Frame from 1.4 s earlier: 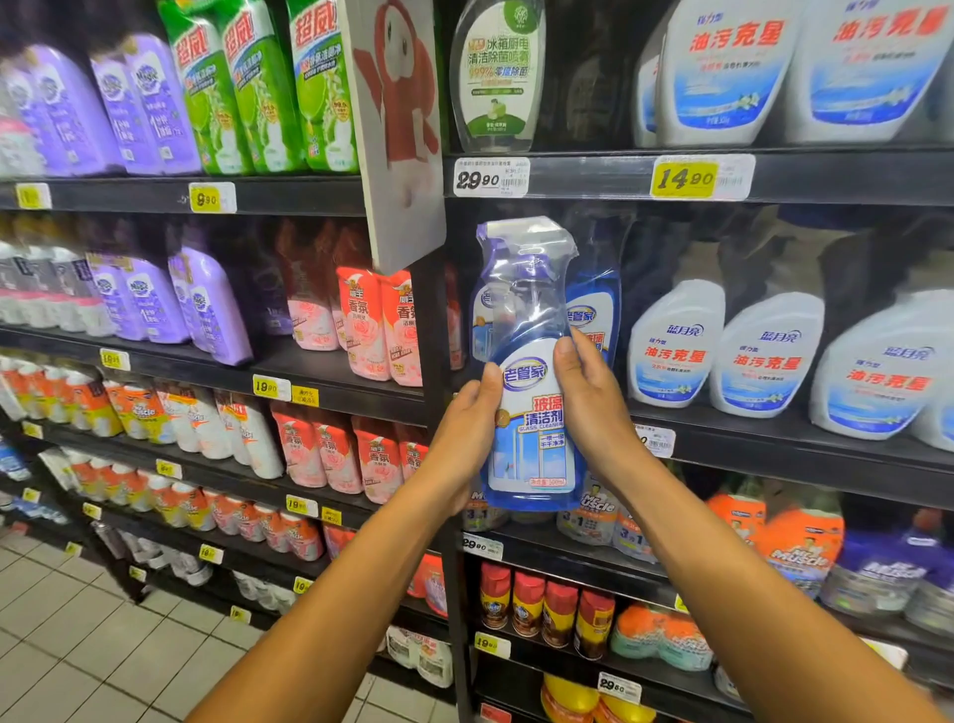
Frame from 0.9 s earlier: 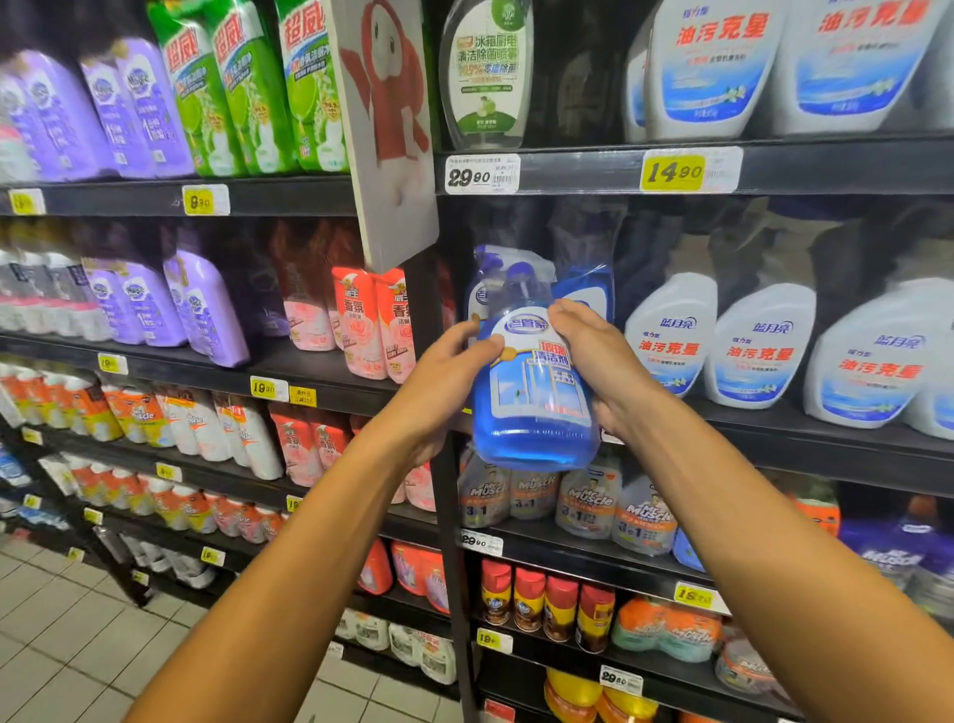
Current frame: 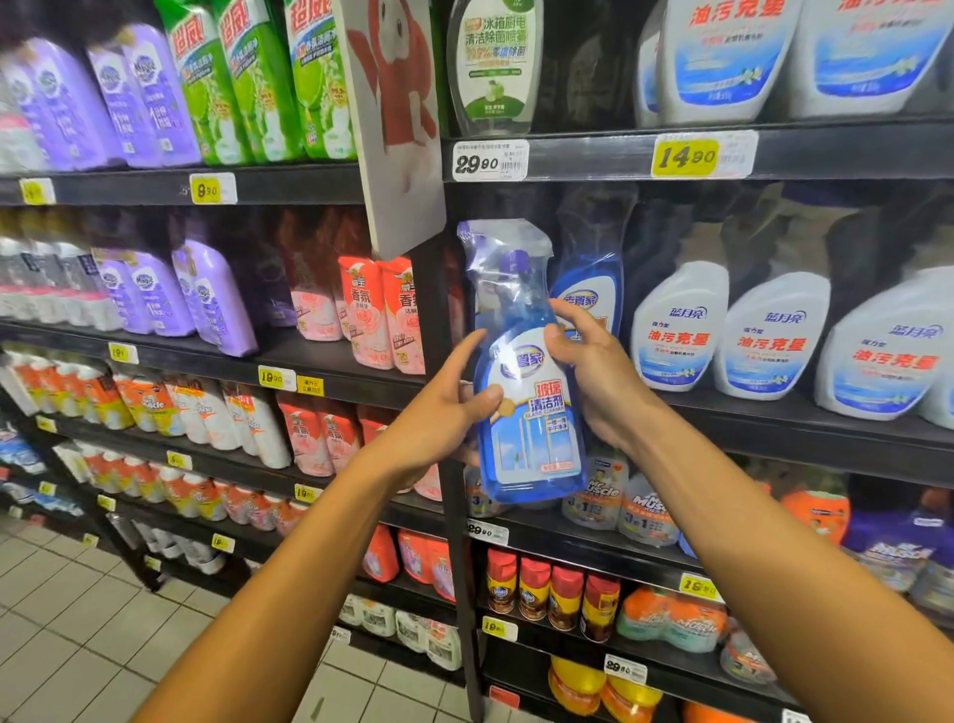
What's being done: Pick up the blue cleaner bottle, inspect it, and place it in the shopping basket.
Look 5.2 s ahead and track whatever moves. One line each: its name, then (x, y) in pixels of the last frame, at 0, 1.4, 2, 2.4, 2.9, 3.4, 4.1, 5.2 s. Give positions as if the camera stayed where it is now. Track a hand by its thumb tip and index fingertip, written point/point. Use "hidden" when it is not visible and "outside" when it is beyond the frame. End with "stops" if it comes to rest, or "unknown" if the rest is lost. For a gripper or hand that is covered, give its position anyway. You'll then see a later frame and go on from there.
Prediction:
blue glass cleaner spray bottle: (525, 376) (515, 386) (539, 380) (543, 383) (537, 398) (743, 418) outside hidden
left hand: (498, 390)/(483, 334) (472, 424)/(487, 386) (554, 502)/(540, 437) (585, 506)/(522, 420) (529, 491)/(574, 465) (728, 471)/(747, 481) outside unknown
right hand: (542, 328)/(538, 302) (524, 413)/(526, 360) (571, 322)/(528, 316) (547, 298)/(499, 328) (555, 317)/(542, 331) (776, 325)/(808, 347) outside unknown

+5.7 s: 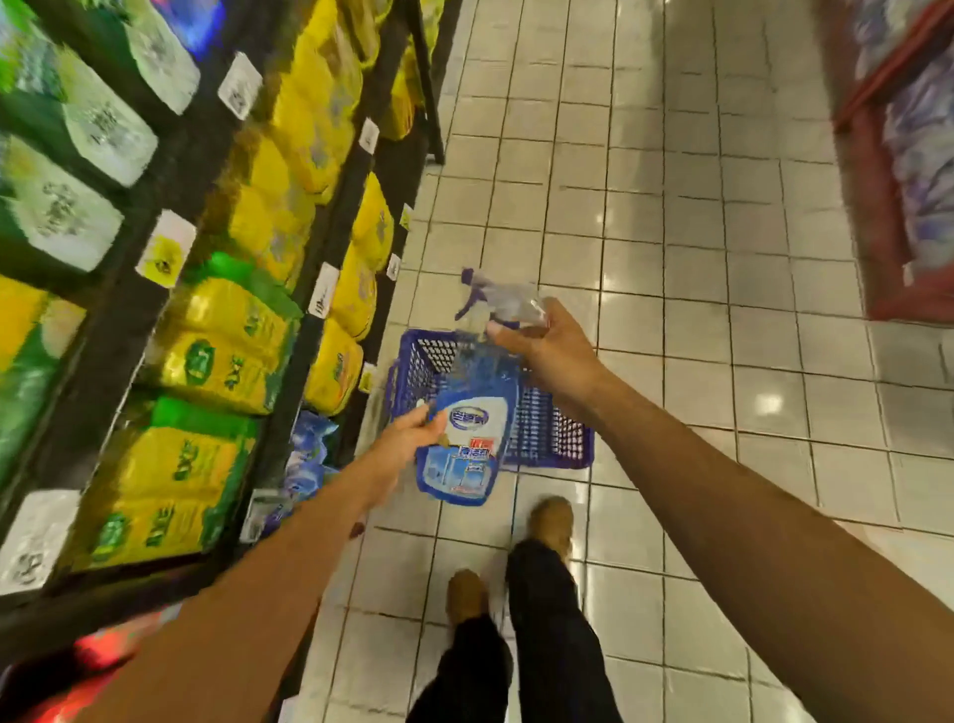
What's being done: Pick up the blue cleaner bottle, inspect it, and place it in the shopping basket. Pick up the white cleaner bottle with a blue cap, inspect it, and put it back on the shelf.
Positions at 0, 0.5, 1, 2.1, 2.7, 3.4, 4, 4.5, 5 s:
blue glass cleaner spray bottle: (477, 405) (485, 350) (461, 376) (431, 371) (426, 371) hidden hidden hidden hidden
left hand: (444, 424)/(455, 418) (464, 368)/(464, 361) (452, 369)/(465, 377) (426, 363)/(434, 367) (377, 436)/(378, 426) outside unknown
right hand: (492, 334)/(488, 317) (485, 325)/(492, 308) (457, 388)/(462, 374) (418, 384)/(427, 375) (465, 376)/(460, 367) outside unknown

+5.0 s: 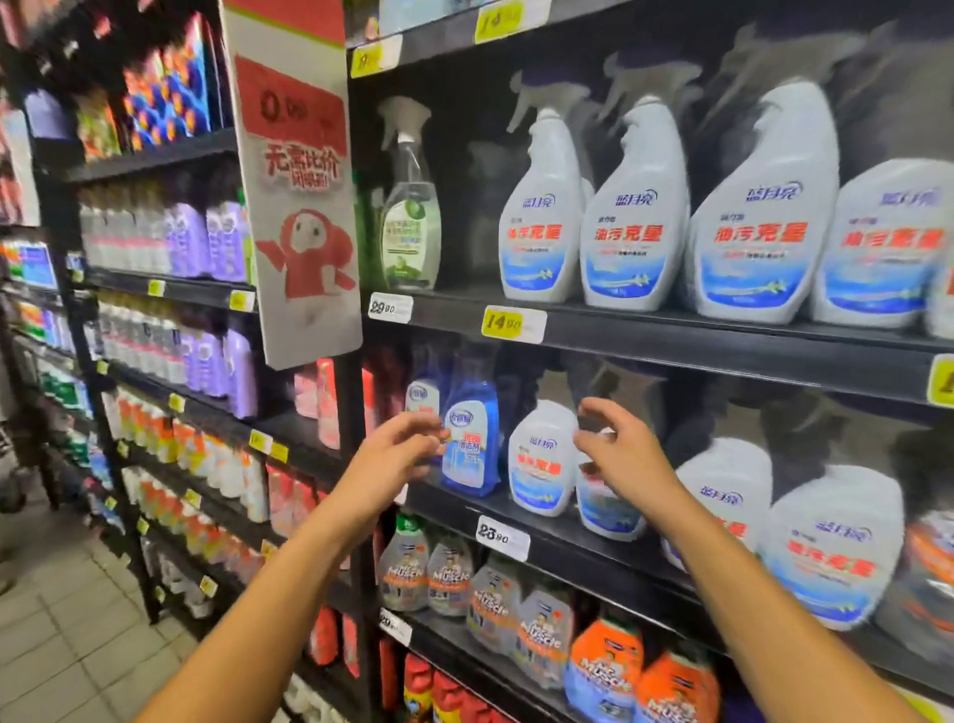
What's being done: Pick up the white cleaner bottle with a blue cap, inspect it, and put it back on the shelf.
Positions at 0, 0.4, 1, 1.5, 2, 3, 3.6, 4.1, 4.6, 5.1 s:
white spray bottle with blue cap: (543, 201) (543, 201) (543, 201) (540, 203) (535, 203) (488, 171) (519, 297) (558, 424) (520, 484) (474, 470)
left hand: (435, 444)/(448, 427) (446, 405)/(450, 397) (469, 243)/(473, 220) (522, 244)/(522, 228) (519, 248)/(514, 226) (470, 235)/(460, 204) (499, 393)/(533, 366) (523, 505)/(563, 477) (468, 498)/(530, 502) (410, 455)/(490, 476)
right hand: (578, 437)/(577, 404) (554, 401)/(563, 391) (564, 237)/(570, 204) (552, 201)/(576, 176) (544, 201)/(553, 179) (496, 172)/(501, 148) (531, 182)/(530, 205) (573, 258)/(540, 304) (566, 310)/(509, 352) (501, 314)/(459, 357)

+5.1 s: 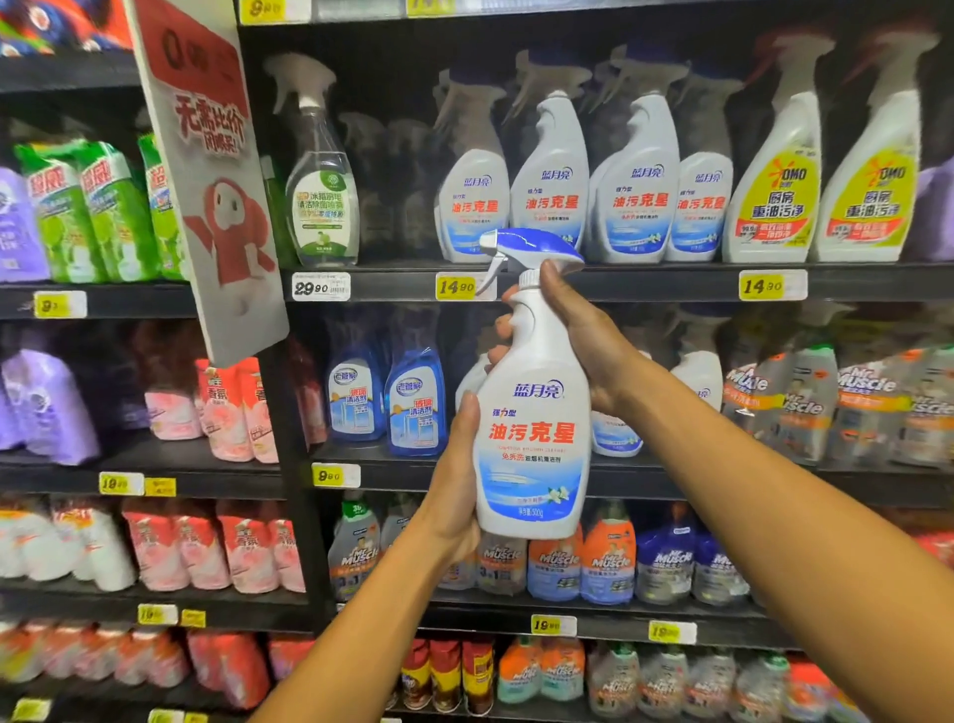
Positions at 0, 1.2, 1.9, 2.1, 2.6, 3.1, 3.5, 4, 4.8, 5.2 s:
white spray bottle with blue cap: (534, 395) (502, 387) (501, 380) (506, 377) (529, 378) (512, 387) (495, 381) (473, 383) (511, 379) (495, 368)
left hand: (476, 398)/(533, 401) (494, 397)/(522, 428) (453, 392)/(525, 404) (461, 388)/(522, 397) (509, 433)/(543, 430) (515, 456)/(492, 428) (495, 452)/(478, 403) (456, 360)/(460, 357) (504, 462)/(490, 414) (496, 441)/(484, 404)
right hand: (533, 266)/(503, 307) (471, 267)/(464, 289) (469, 266)/(483, 297) (479, 259)/(484, 290) (516, 259)/(506, 285) (515, 285)/(512, 323) (484, 337)/(478, 309) (476, 398)/(459, 347) (521, 279)/(510, 300) (517, 306)/(508, 293)

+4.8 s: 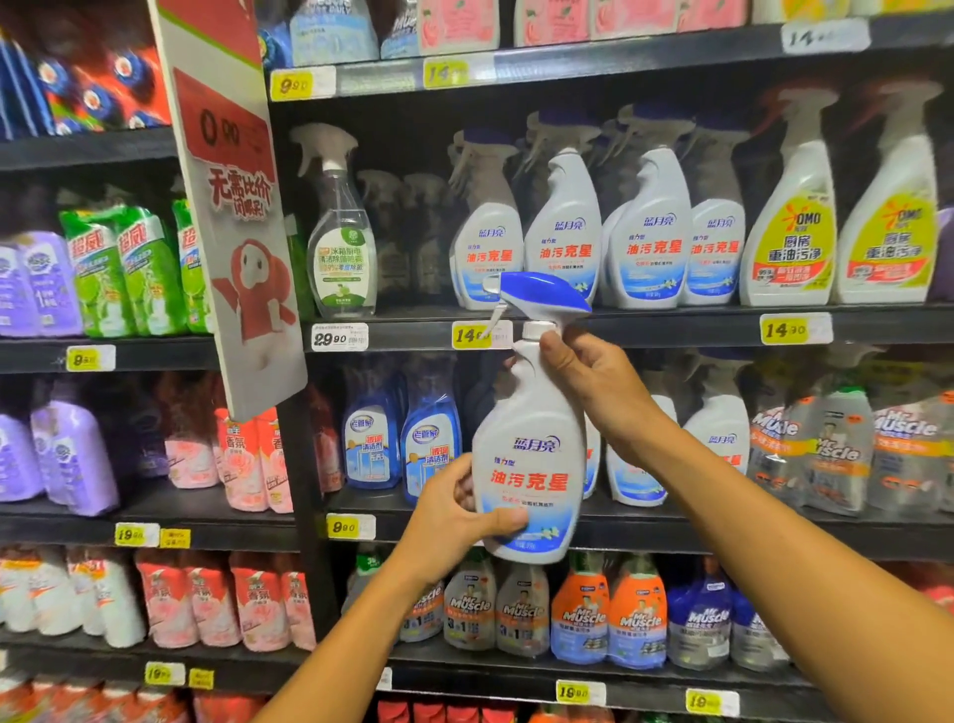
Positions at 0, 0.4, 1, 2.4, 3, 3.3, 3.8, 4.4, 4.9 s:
white spray bottle with blue cap: (531, 435) (514, 424) (536, 393) (516, 373) (509, 378) (518, 374) (501, 375) (512, 371) (509, 378)
left hand: (526, 522)/(509, 469) (517, 501)/(503, 459) (500, 403)/(512, 382) (483, 426)/(488, 405) (501, 432)/(542, 429) (462, 392)/(548, 409) (454, 391)/(549, 406) (528, 411)/(485, 371) (497, 444)/(490, 414)
right hand: (539, 336)/(528, 356) (535, 360)/(526, 347) (549, 336)/(538, 337) (543, 326)/(529, 302) (520, 299)/(502, 308) (487, 291)/(507, 306) (498, 289)/(498, 300) (504, 293)/(500, 311) (522, 307)/(502, 301)

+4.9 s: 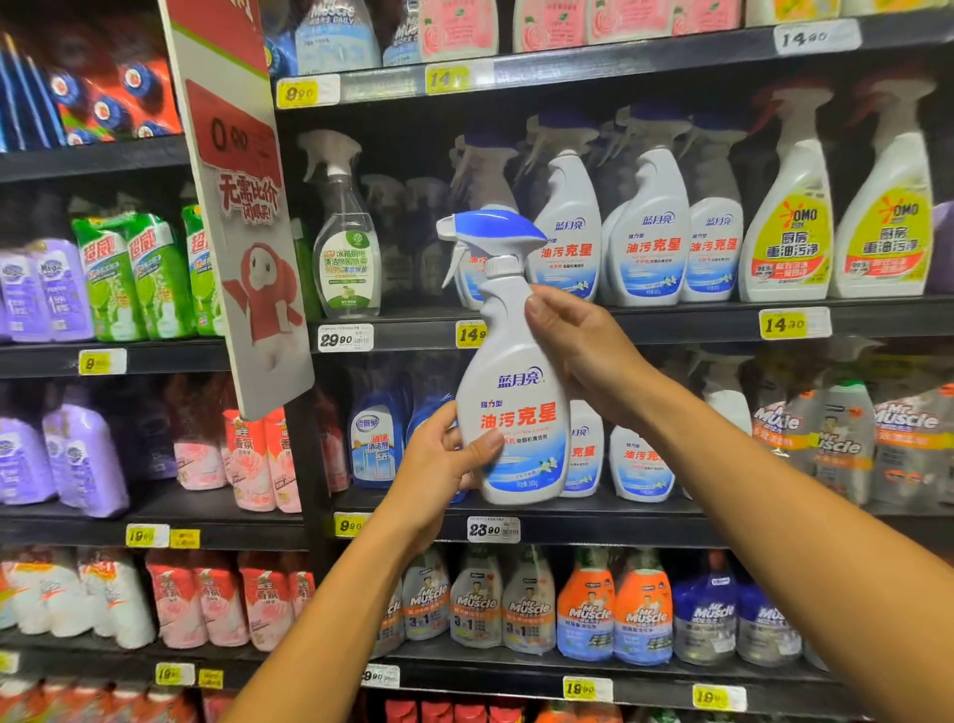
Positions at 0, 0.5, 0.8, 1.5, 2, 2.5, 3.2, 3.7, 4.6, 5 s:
white spray bottle with blue cap: (513, 373) (498, 428) (494, 452) (516, 417) (528, 371) (512, 380) (505, 443) (489, 430) (479, 382) (486, 365)
left hand: (502, 437)/(494, 408) (466, 481)/(478, 428) (450, 474)/(464, 439) (494, 462)/(487, 427) (500, 357)/(504, 364) (492, 415)/(486, 380) (472, 480)/(469, 452) (491, 498)/(496, 454) (494, 433)/(467, 397) (465, 427)/(436, 373)
right hand: (525, 303)/(505, 298) (509, 455)/(498, 396) (501, 479)/(492, 420) (534, 385)/(536, 361) (538, 329)/(525, 336) (534, 350)/(530, 324) (527, 429)/(519, 402) (515, 421)/(503, 385) (503, 357)/(490, 348) (499, 345)/(494, 340)

